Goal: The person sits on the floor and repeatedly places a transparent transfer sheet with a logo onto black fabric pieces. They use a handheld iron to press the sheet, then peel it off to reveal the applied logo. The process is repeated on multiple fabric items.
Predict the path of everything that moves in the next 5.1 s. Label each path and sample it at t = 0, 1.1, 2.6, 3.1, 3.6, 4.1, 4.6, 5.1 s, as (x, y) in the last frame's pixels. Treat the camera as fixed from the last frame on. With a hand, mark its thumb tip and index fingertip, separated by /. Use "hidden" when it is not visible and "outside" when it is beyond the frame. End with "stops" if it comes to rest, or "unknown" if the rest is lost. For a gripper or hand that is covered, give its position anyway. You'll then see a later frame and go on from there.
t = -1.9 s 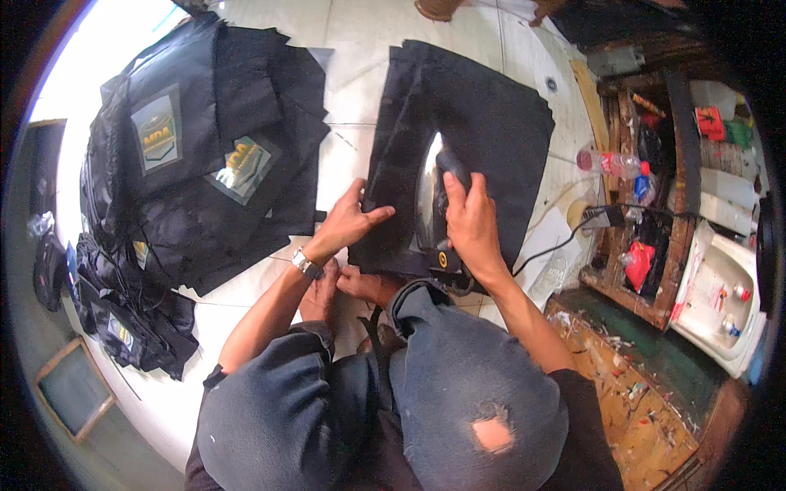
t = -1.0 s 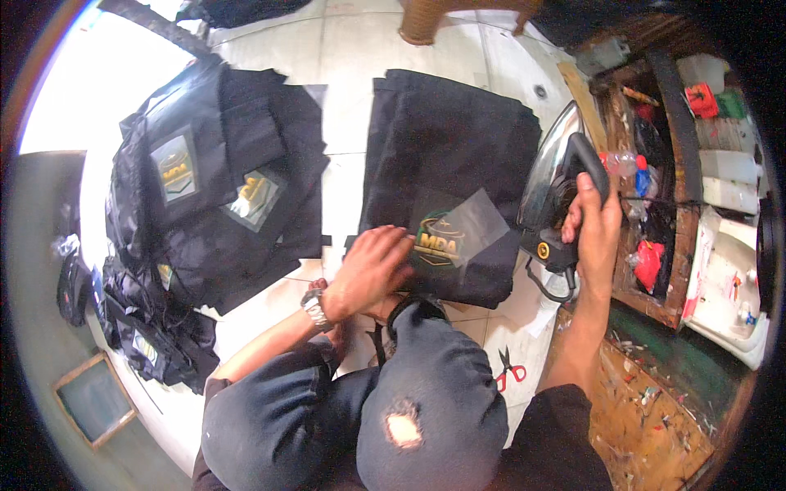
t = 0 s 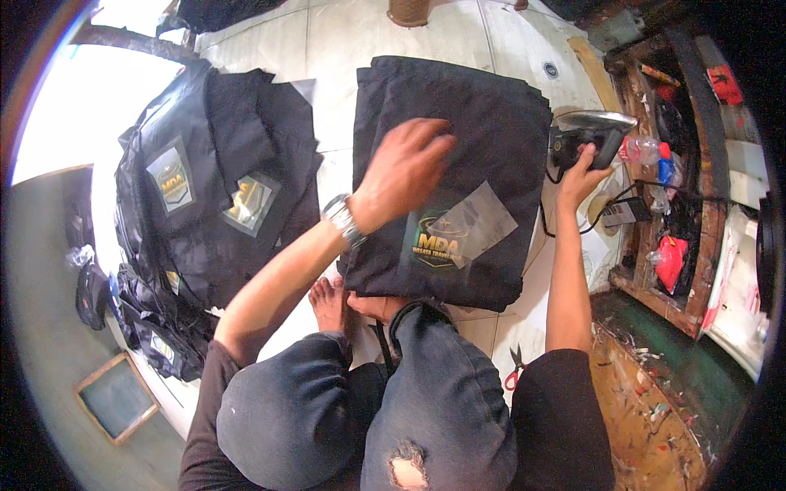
black and silver clothes iron: (587, 137) (586, 157) stops
blank transparent transfer film: (475, 223) (374, 69) (308, 280) stops
black fabric piece: (246, 227) (246, 227) (284, 233) (287, 231) (289, 229) (291, 229) (285, 231) (296, 226)
transparent logo transfer sheet: (249, 203) (249, 203) (286, 230) (285, 232) (288, 232) (289, 233) (286, 234) (294, 231)
left hand: (437, 163)/(451, 138) (244, 225)/(224, 230) (254, 192)/(245, 191) stops
right hand: (590, 144)/(600, 152) (416, 72)/(430, 56) (285, 196)/(278, 188) (279, 206)/(280, 200) (277, 211)/(286, 202) (266, 225)/(304, 209) (249, 236)/(285, 227) (296, 229)/(293, 219)

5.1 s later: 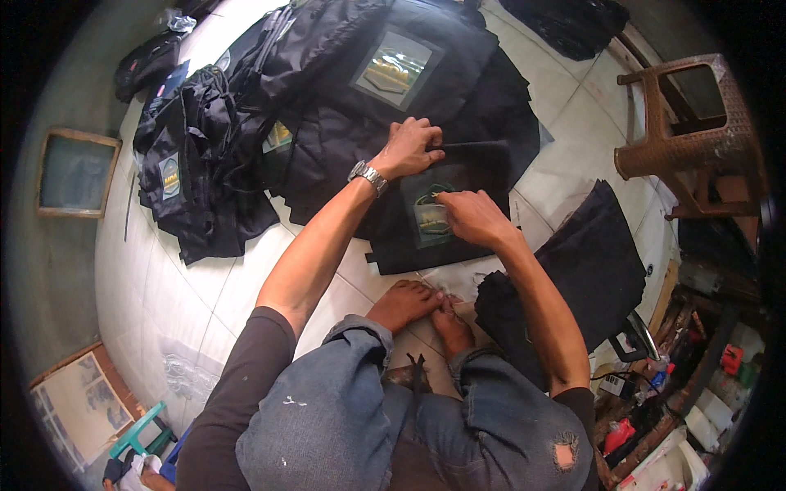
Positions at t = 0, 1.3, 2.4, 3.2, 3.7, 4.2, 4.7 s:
black fabric piece: (437, 214) (502, 161) (406, 174) hidden hidden hidden hidden
black fabric piece: (409, 66) (409, 66) (409, 66) (429, 134) (436, 142) stops
transparent logo transfer sheet: (434, 216) (505, 149) (375, 122) stops
transparent logo transfer sheet: (397, 66) (397, 66) (397, 66) (419, 163) (425, 178) (430, 180) (433, 178)
left hand: (441, 156)/(433, 146) (429, 144)/(437, 142) (362, 162)/(341, 148) (395, 200)/(400, 195) (405, 206)/(411, 204) (410, 206)/(414, 201) (412, 205)/(416, 201)
right hand: (445, 220)/(444, 207) (600, 132)/(588, 129) (523, 211)/(522, 206) (467, 183)/(469, 181) (450, 165)/(453, 177) (453, 177)/(452, 193) (445, 191)/(439, 219)

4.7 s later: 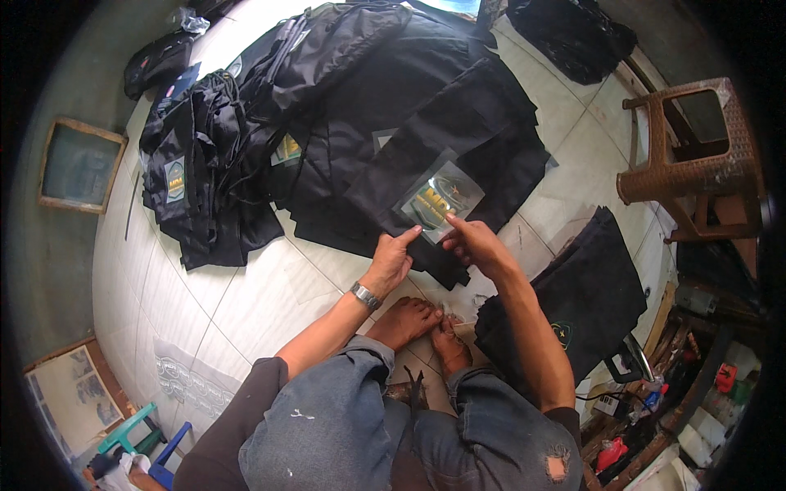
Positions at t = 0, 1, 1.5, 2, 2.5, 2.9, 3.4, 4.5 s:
right hand: (450, 214)/(442, 240) (452, 211)/(445, 225) (466, 201)/(463, 216) (459, 185)/(451, 209) (475, 162)/(446, 202) (469, 156)/(447, 201) (414, 160)/(439, 181) (382, 185)/(412, 200)

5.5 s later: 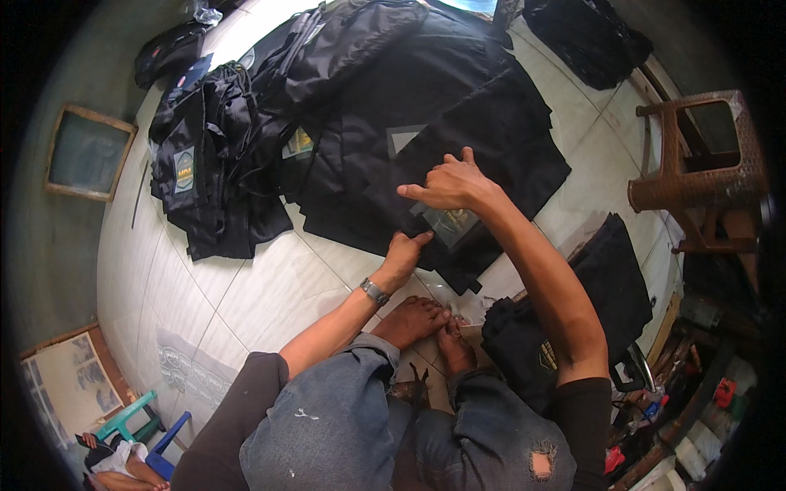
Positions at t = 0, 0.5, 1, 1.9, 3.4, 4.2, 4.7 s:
black fabric piece: (470, 169) (471, 171) (472, 172) (470, 171) (507, 178) (601, 318) (584, 332)
transparent logo transfer sheet: (450, 216) (450, 216) (450, 218) (448, 218) (493, 202) (578, 340) (568, 359)
left hand: (430, 233)/(430, 238) (429, 234)/(433, 233) (431, 234)/(432, 235) (427, 234)/(429, 234) (472, 202)/(470, 182) (536, 352)/(532, 339) (534, 347)/(558, 333)
right hand: (401, 191)/(436, 199) (408, 186)/(444, 193) (402, 196)/(437, 200) (403, 199)/(438, 201) (508, 218)/(475, 221) (595, 360)/(602, 347) (558, 379)/(584, 373)

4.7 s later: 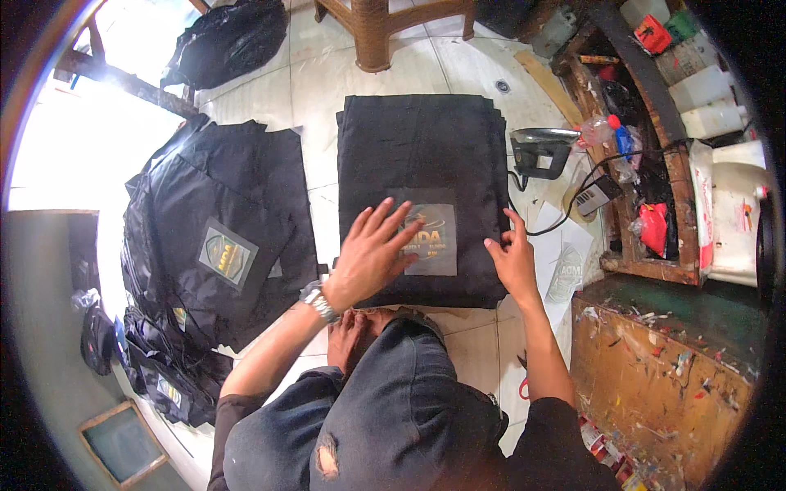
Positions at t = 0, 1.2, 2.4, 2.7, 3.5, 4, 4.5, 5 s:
black and silver clothes iron: (542, 151) (550, 157) (465, 268) (463, 271) (490, 264) (421, 232) (420, 231) (547, 126)
right hand: (491, 242)/(507, 210) (573, 144)/(572, 149) (471, 288)/(490, 274) (467, 287)/(486, 274) (487, 252)/(500, 257) (416, 206)/(434, 211) (410, 201)/(428, 207) (545, 126)/(554, 126)

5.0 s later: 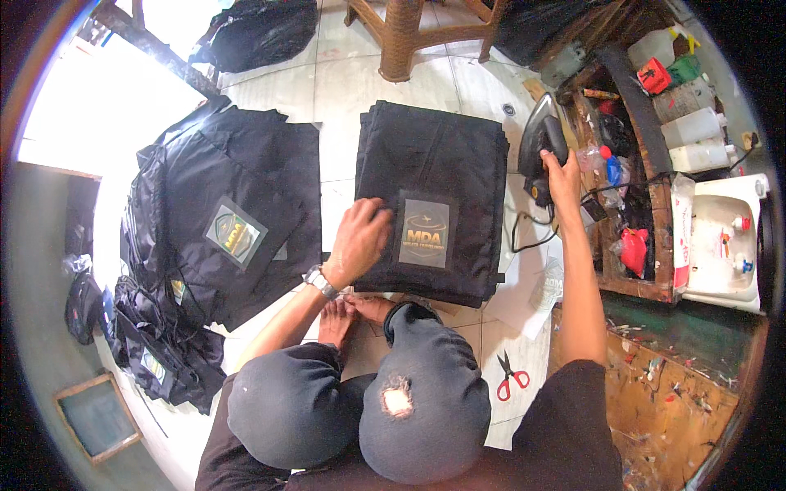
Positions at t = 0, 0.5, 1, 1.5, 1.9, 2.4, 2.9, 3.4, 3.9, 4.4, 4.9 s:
black and silver clothes iron: (543, 150) (536, 176) (533, 177) (533, 177) (533, 177) (533, 177) (533, 177) (547, 196) (457, 275) (464, 278) (448, 269)
left hand: (383, 227)/(385, 206) (403, 233)/(404, 204) (406, 224)/(406, 203) (398, 218)/(406, 198) (390, 215)/(403, 194) (393, 215)/(403, 194) (402, 237)/(414, 209) stops
right hand: (541, 150)/(549, 150) (529, 186)/(542, 191) (459, 203)/(455, 200) (439, 199)/(445, 229) (426, 228)/(453, 254) (430, 246)/(447, 259) (517, 211)/(526, 214) (554, 186)/(549, 191) (455, 273)/(467, 274) (462, 277)/(476, 280) (448, 267)/(464, 271)

